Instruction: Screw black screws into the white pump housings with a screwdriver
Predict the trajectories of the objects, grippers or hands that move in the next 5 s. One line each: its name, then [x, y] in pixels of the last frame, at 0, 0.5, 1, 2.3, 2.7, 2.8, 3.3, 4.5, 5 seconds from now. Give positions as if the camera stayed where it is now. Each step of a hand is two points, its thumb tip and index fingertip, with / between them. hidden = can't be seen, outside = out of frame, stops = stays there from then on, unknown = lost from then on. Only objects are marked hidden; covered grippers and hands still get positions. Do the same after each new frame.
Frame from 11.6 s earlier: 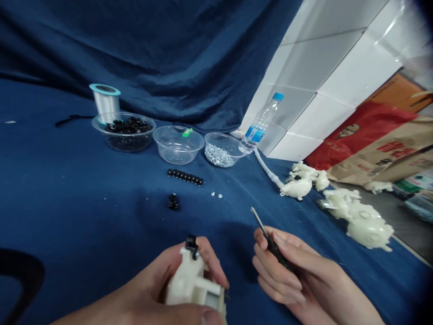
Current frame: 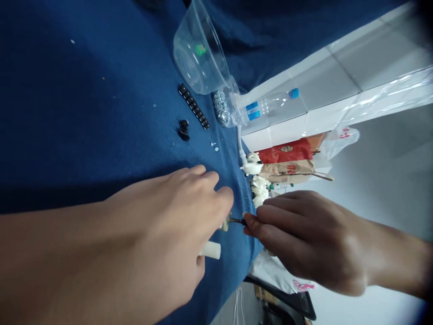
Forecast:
white pump housing with black clip: hidden hidden hidden hidden [207, 244] [207, 236] [208, 237] [210, 248] [214, 255]
black-handled screwdriver: [249, 223] [263, 216] [242, 217] [262, 222] [245, 224] [245, 226] [251, 232] [263, 223] [257, 216]
right hand: [262, 227]/[273, 251] [241, 230]/[264, 235] [237, 219]/[263, 224] [239, 219]/[244, 232] [233, 224]/[259, 237] [240, 235]/[250, 236] [277, 249]/[254, 256] [235, 233]/[252, 242] [233, 234]/[252, 239]

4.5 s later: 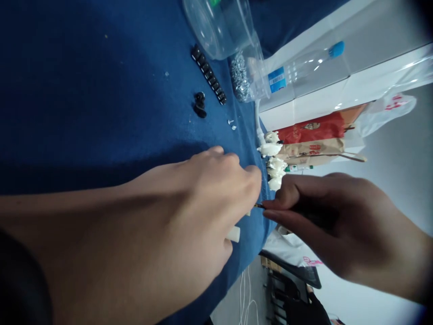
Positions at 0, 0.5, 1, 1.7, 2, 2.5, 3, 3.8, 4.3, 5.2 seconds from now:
white pump housing with black clip: [233, 231] [237, 237] [240, 239] [230, 224] [230, 225] [233, 229] [228, 217] [287, 151] [262, 151] [252, 194]
black-handled screwdriver: [294, 209] [287, 201] [270, 207] [298, 221] [266, 210] [300, 211] [302, 217] [287, 149] [320, 181] [317, 176]
left hand: [223, 226]/[237, 213] [222, 242]/[237, 209] [225, 231]/[245, 212] [220, 223]/[239, 205] [220, 221]/[240, 200] [220, 228]/[235, 213] [224, 227]/[244, 201] [331, 122]/[272, 132] [312, 163]/[248, 142] [295, 122]/[245, 143]
right hand: [260, 218]/[279, 226] [259, 218]/[279, 223] [262, 196]/[289, 211] [277, 227]/[291, 240] [290, 217]/[286, 238] [265, 218]/[294, 232] [294, 224]/[300, 217] [302, 141]/[274, 141] [293, 186]/[306, 186] [279, 191]/[299, 182]

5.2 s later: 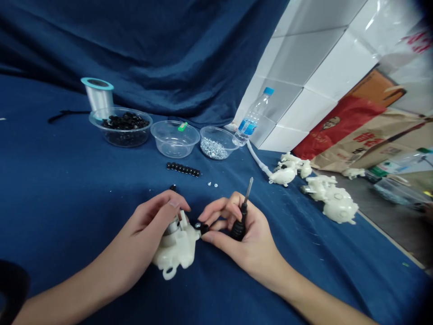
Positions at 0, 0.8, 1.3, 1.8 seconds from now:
white pump housing with black clip: [176, 246] [169, 245] [172, 262] [173, 265]
black-handled screwdriver: [243, 211] [252, 223] [279, 239] [275, 243]
left hand: [185, 193]/[188, 208] [166, 210]/[196, 223] [179, 234]/[198, 277] [177, 232]/[205, 232]
right hand: [201, 238]/[237, 221] [205, 238]/[243, 236] [214, 249]/[269, 256] [214, 252]/[264, 256]

